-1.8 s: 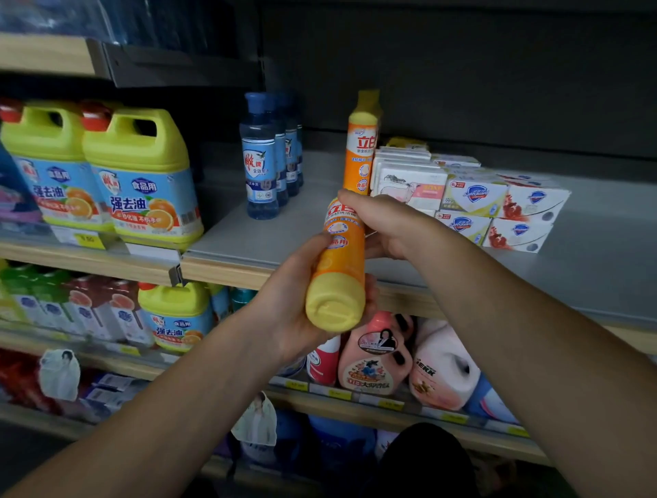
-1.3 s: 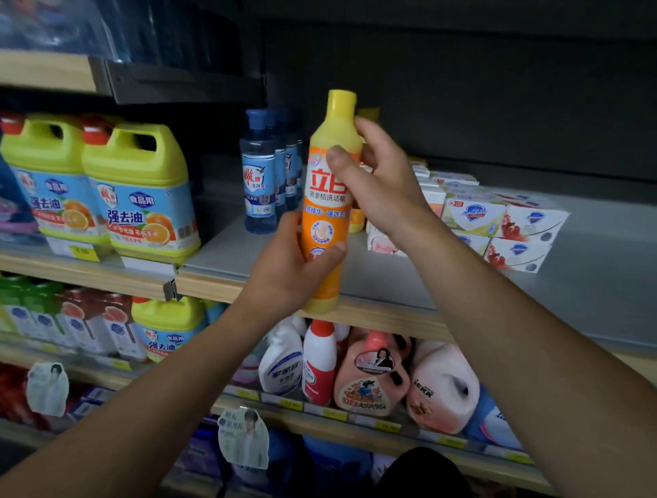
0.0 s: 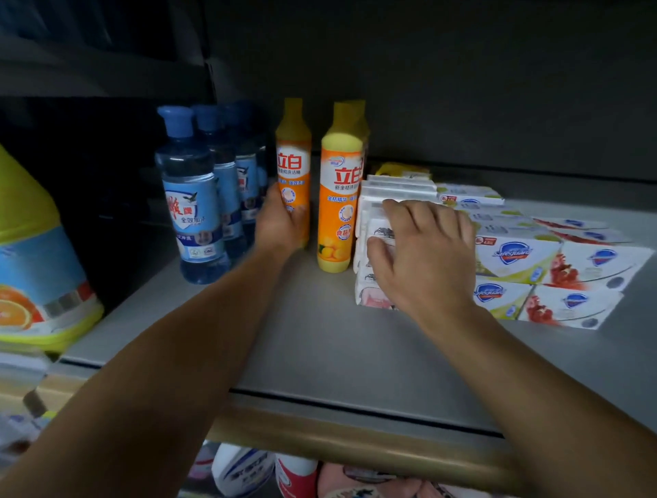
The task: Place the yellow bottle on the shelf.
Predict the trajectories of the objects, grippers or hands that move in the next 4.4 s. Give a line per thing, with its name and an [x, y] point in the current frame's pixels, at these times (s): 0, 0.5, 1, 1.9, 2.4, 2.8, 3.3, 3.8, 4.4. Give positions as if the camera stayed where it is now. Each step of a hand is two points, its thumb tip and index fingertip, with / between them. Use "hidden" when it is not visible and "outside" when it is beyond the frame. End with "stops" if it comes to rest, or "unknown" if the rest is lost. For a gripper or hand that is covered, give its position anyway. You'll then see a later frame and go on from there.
yellow dish soap bottle with orange label: [294, 175] [297, 162] stops
yellow dish soap bottle with orange label: [340, 188] [340, 188] [340, 188] [337, 190] [279, 239] [308, 354] [298, 387] [285, 380] [320, 376]
left hand: [302, 203]/[284, 183] [301, 190]/[289, 175] [297, 194]/[283, 186] [273, 326]/[274, 293] [281, 316]/[272, 263] [310, 388]/[322, 401] [303, 456]/[315, 437] [244, 451]/[335, 469] [302, 438]/[317, 422]
right hand: [382, 232]/[396, 206] [380, 231]/[396, 205] [379, 233]/[393, 206] [316, 150]/[343, 150] [248, 158]/[281, 172] [289, 229]/[293, 258] [322, 274]/[305, 278] [319, 253]/[295, 284] [298, 260]/[352, 259]

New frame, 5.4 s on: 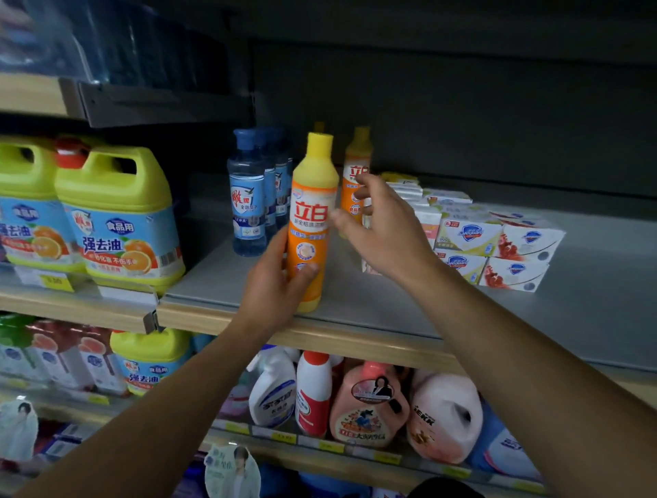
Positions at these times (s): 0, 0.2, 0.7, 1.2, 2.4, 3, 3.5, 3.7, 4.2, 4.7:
yellow dish soap bottle with orange label: [310, 223] [303, 214] [305, 188] [308, 176] stops
yellow dish soap bottle with orange label: [356, 180] [356, 180] [356, 180] [356, 180] [360, 182] [338, 202] [323, 215] [311, 218] [305, 258] [305, 212]
left hand: [317, 263]/[303, 228] [312, 251]/[296, 219] [311, 213]/[298, 195] [314, 199]/[300, 186] [362, 214]/[346, 197] [335, 245]/[325, 224] [334, 270]/[319, 238] [328, 264]/[317, 244] [308, 252]/[308, 260] [314, 253]/[297, 231]
right hand: [331, 207]/[354, 173] [363, 212]/[383, 186] [375, 227]/[393, 203] [378, 224]/[393, 203] [378, 225]/[392, 202] [375, 226]/[392, 204] [350, 182]/[355, 170] [311, 178]/[318, 168] [320, 201]/[329, 216] [310, 167]/[341, 161]

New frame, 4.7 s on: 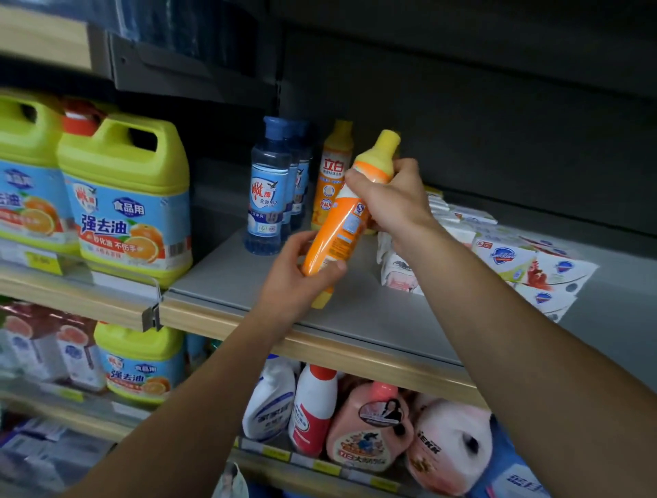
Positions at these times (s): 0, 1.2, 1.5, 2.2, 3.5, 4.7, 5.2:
yellow dish soap bottle with orange label: [349, 216] [332, 245] [348, 218] [352, 215] [323, 182] stops
left hand: [348, 262]/[324, 235] [321, 249]/[346, 267] [326, 255]/[339, 255] [278, 284]/[269, 282] [275, 283]/[269, 275] [364, 206]/[362, 194] [397, 160]/[377, 150]
right hand: [350, 167]/[381, 165] [345, 198]/[354, 190] [343, 187]/[379, 147] [324, 282]/[348, 249] [302, 235]/[323, 221] [403, 223]/[419, 211] [404, 223]/[416, 210]

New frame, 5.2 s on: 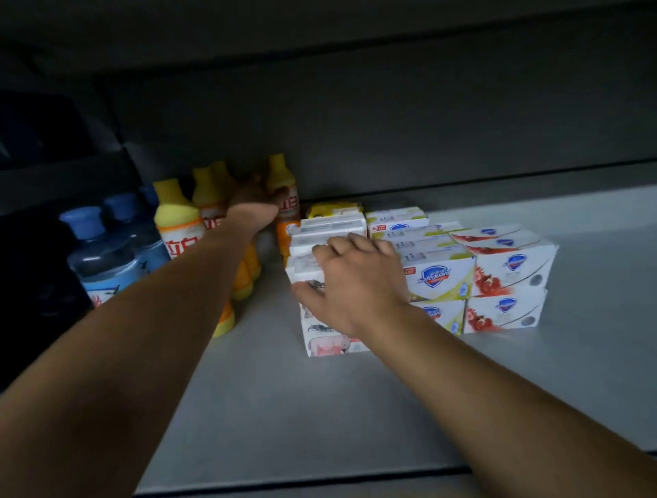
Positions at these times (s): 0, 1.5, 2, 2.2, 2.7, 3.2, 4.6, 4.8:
yellow dish soap bottle with orange label: [284, 205] [144, 433] outside outside [135, 402] [99, 461] [184, 313] [190, 305]
left hand: [287, 188]/[265, 181] outside/[169, 385] outside outside outside/[124, 497] outside [132, 463]/[145, 423] [130, 463]/[145, 421]
right hand: [296, 278]/[317, 248] [59, 174]/[140, 255] [165, 376]/[191, 413] [161, 362]/[178, 403] [69, 323]/[162, 284] [143, 324]/[142, 356] [166, 416]/[207, 360] [190, 413]/[210, 351]

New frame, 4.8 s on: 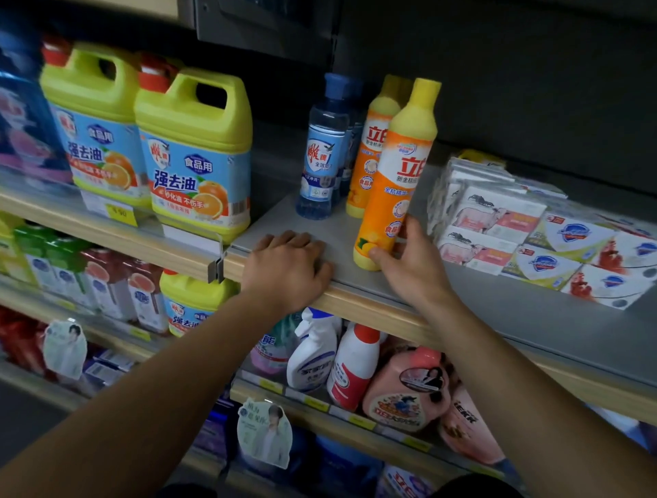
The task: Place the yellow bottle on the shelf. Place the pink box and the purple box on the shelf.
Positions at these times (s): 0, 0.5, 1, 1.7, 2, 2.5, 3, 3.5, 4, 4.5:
yellow dish soap bottle with orange label: [397, 176] [373, 153] stops
pink and white soap box: [497, 216] [497, 216] [497, 216] [497, 216] [497, 216] [497, 216] [497, 216] [499, 211] [466, 233] [417, 243]
left hand: [326, 259]/[320, 245] [324, 260]/[318, 246] [325, 259]/[317, 245] [326, 259]/[316, 247] [325, 259]/[316, 248] [323, 261]/[316, 249] [334, 261]/[323, 246] [424, 263]/[409, 244] [426, 248]/[421, 218] [405, 216]/[400, 216]
right hand: [367, 248]/[388, 216] [349, 213]/[368, 197] [345, 216]/[358, 205] [339, 215]/[364, 202] [341, 214]/[363, 202] [343, 213]/[364, 207] [453, 212]/[463, 195] [486, 226]/[521, 186] [470, 243]/[486, 215] [427, 269]/[446, 223]

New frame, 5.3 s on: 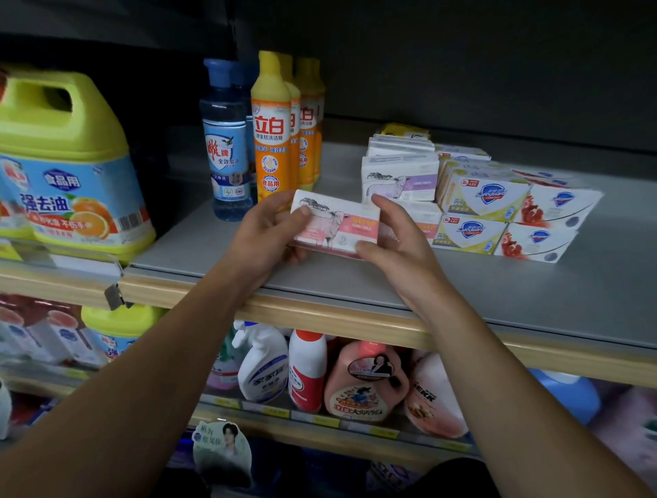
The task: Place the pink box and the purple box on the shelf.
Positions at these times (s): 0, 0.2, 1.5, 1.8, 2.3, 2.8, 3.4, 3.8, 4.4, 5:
pink and white soap box: [335, 225] [336, 219] [332, 232] [331, 225] [326, 200] [331, 193] [339, 186] [340, 178] [344, 171] [342, 167]
left hand: [309, 209]/[312, 203] [310, 214]/[316, 198] [321, 228]/[323, 205] [336, 244]/[340, 203] [354, 218]/[333, 182] [344, 205]/[339, 174] [343, 202]/[346, 167] [339, 196]/[347, 159] [339, 192]/[349, 155] [353, 173]/[346, 152]
right hand: [356, 249]/[365, 201] [360, 234]/[362, 214] [392, 188]/[395, 167] [396, 196]/[399, 159] [394, 202]/[405, 160] [374, 185]/[372, 139] [384, 172]/[382, 137] [383, 171]/[382, 136] [382, 171]/[382, 136] [394, 174]/[397, 141]

